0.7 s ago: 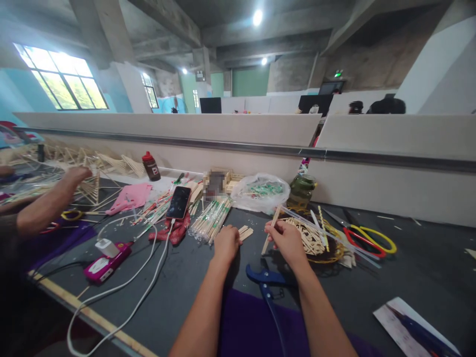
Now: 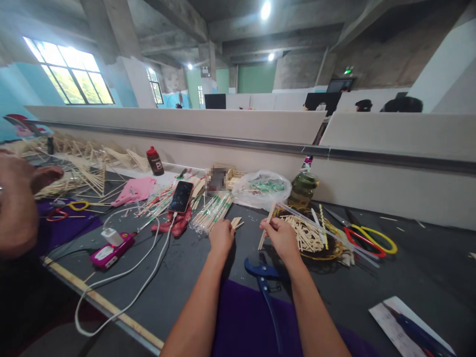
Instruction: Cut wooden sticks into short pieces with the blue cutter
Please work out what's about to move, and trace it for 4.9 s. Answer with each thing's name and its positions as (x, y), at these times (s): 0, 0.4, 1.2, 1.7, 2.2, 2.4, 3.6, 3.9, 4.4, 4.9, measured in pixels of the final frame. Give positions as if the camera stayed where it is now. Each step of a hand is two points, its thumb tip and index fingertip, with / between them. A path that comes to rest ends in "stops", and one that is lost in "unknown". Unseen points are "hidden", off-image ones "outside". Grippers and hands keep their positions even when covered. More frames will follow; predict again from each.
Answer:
wooden stick: (266, 227) (263, 224) (259, 221) (257, 224) (257, 225) (254, 225) (254, 225) (254, 226) (244, 219) (239, 219)
wooden stick: (267, 227) (264, 224) (260, 220) (259, 222) (260, 223) (262, 225) (307, 203) (307, 209) (293, 220) (293, 220)
short wooden stick: hidden (244, 218) (253, 235) (254, 234) (254, 234) (252, 231) (253, 233) (253, 234) (246, 226) (240, 232)
left hand: (233, 229)/(232, 231) (246, 219)/(246, 220) (259, 239)/(260, 237) (259, 239)/(259, 237) (258, 238)/(259, 234) (258, 238)/(259, 234) (258, 234)/(259, 232) (257, 235)/(258, 233) (249, 223)/(249, 221) (245, 227)/(245, 225)
right hand: (263, 222)/(261, 223) (261, 220)/(258, 221) (256, 224)/(253, 227) (256, 224)/(252, 228) (257, 224)/(253, 226) (258, 223)/(255, 226) (300, 212)/(300, 211) (301, 222)/(303, 219) (282, 241)/(288, 237) (275, 286)/(275, 272)

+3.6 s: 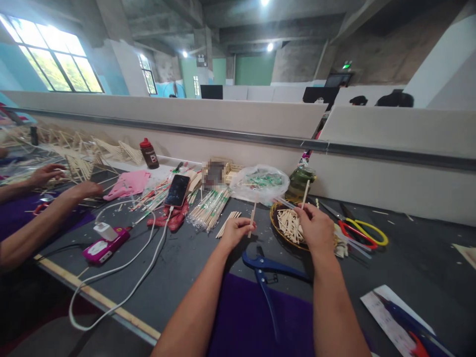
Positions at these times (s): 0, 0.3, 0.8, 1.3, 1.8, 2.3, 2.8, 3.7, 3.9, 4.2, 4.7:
blue cutter: (260, 267) (260, 267) (260, 267) (265, 266) (284, 243) (272, 252) (270, 253) (262, 248) (261, 247) stops
wooden stick: (252, 219) (252, 220) (242, 214) (237, 213) (248, 229) (254, 247) (255, 247) (248, 246) stops
wooden stick: (305, 197) (304, 203) (290, 214) stops
short wooden stick: (251, 227) (250, 227) (244, 220) (238, 226) (241, 242) (240, 257) (240, 256) (238, 254) stops
left hand: (256, 227)/(256, 226) (255, 229)/(256, 227) (247, 217)/(247, 215) (243, 221)/(243, 219) (244, 246)/(248, 244) (245, 263)/(250, 261) (246, 262)/(250, 261) (243, 257)/(245, 257) stops
right hand: (298, 206)/(298, 205) (298, 216)/(300, 213) (280, 235)/(286, 230) (272, 278)/(272, 264) (281, 256)/(279, 230) (279, 265)/(266, 243) (278, 267)/(264, 247) (261, 255)/(260, 252) (260, 254)/(258, 251) (263, 257)/(260, 253) (263, 257)/(259, 251)

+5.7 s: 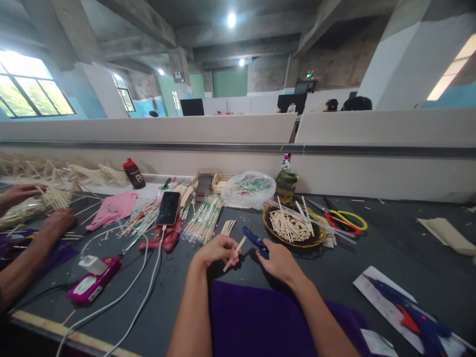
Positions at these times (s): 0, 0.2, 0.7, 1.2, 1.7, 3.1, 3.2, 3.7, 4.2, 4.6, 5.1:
blue cutter: (258, 243) (259, 254) (252, 271) stops
wooden stick: (235, 254) (227, 235) (226, 235) hidden hidden hidden hidden hidden hidden hidden hidden
short wooden stick: (234, 255) (226, 237) (225, 236) hidden hidden hidden hidden hidden hidden hidden hidden
bundle of short wooden sticks: (228, 228) (228, 228) (228, 228) (226, 232) (220, 232) (220, 232) (220, 232) (226, 231) (237, 238) (235, 237) (231, 221)
left hand: (241, 257)/(241, 255) (233, 234)/(233, 232) (223, 234)/(223, 235) (221, 234)/(223, 233) (240, 231)/(242, 231) (259, 237)/(257, 240) (238, 232)/(238, 235) (238, 241)/(226, 234) (235, 240)/(236, 238) (234, 239)/(235, 237) (239, 223)/(238, 221)
right hand: (259, 253)/(261, 251) (257, 265)/(262, 256) (263, 246)/(263, 243) (231, 236)/(231, 240) (278, 244)/(273, 239) (273, 225)/(270, 232) (289, 220)/(283, 226) (303, 220)/(305, 216) (260, 234)/(251, 229) (268, 231)/(260, 227) (268, 232)/(260, 228)

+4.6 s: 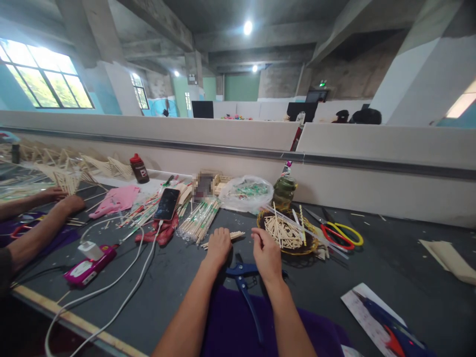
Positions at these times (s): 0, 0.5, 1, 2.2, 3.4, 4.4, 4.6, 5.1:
bundle of short wooden sticks: (227, 238) (224, 222) (227, 228) (227, 235) stops
left hand: (226, 240)/(227, 239) (231, 225)/(231, 222) (235, 227)/(234, 226) (235, 234)/(235, 237) (240, 242)/(239, 234) stops
right hand: (258, 235)/(251, 231) (258, 237)/(251, 232) (255, 238)/(248, 234) (226, 230)/(224, 220) (225, 232)/(219, 225) (224, 232)/(218, 232) (223, 232)/(216, 233) (222, 233)/(218, 237)

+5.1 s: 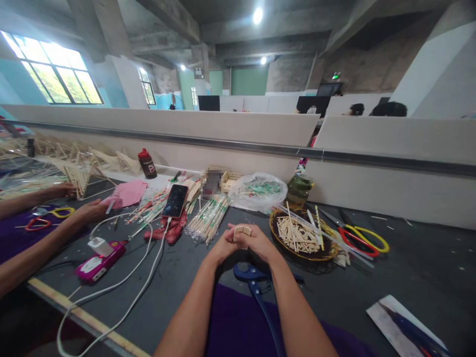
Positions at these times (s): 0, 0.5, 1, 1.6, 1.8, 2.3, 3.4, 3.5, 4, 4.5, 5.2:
wooden stick: (291, 221) (291, 221) (291, 221) (291, 221) (291, 221) (291, 221) (291, 221) (291, 221) (291, 221) (291, 221) (295, 204)
bundle of short wooden sticks: (242, 233) (251, 223) (259, 221) (246, 223) (244, 227) (243, 228) (256, 229) (252, 230) (225, 223) (229, 230) (229, 230)
left hand: (251, 245)/(250, 236) (252, 237)/(252, 246) (256, 237)/(260, 244) (251, 239)/(251, 237) (250, 243)/(250, 243) (250, 243)/(254, 236) (251, 233)/(253, 236) (246, 228)/(254, 234) (224, 235)/(226, 234) stops
right hand: (235, 235)/(230, 239) (247, 217)/(242, 218) (262, 218)/(249, 215) (243, 220)/(240, 225) (243, 224)/(239, 227) (241, 227)/(236, 230) (251, 218)/(249, 217) (251, 216)/(250, 217) (260, 210)/(260, 203) (310, 215)/(309, 212) (294, 219)/(294, 221)

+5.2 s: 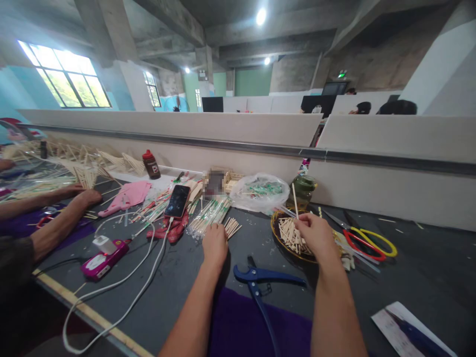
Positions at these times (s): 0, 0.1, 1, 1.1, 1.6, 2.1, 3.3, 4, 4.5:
wooden stick: (296, 205) (292, 196) (269, 210) (270, 210) (252, 219) (248, 227) stops
short wooden stick: hidden hidden hidden hidden (245, 223) (246, 236) stops
left hand: (223, 234)/(223, 234) (222, 234)/(223, 233) (227, 234)/(229, 237) (225, 233)/(226, 236) (247, 232)/(245, 233) (249, 241)/(247, 238) (253, 243)/(254, 242) (252, 240)/(252, 239) (253, 239)/(252, 237)
right hand: (295, 220)/(295, 222) (291, 214)/(292, 217) (263, 220)/(267, 222) (264, 219)/(268, 221) (246, 229)/(244, 227) (246, 234)/(243, 231) (251, 233)/(248, 240) stops

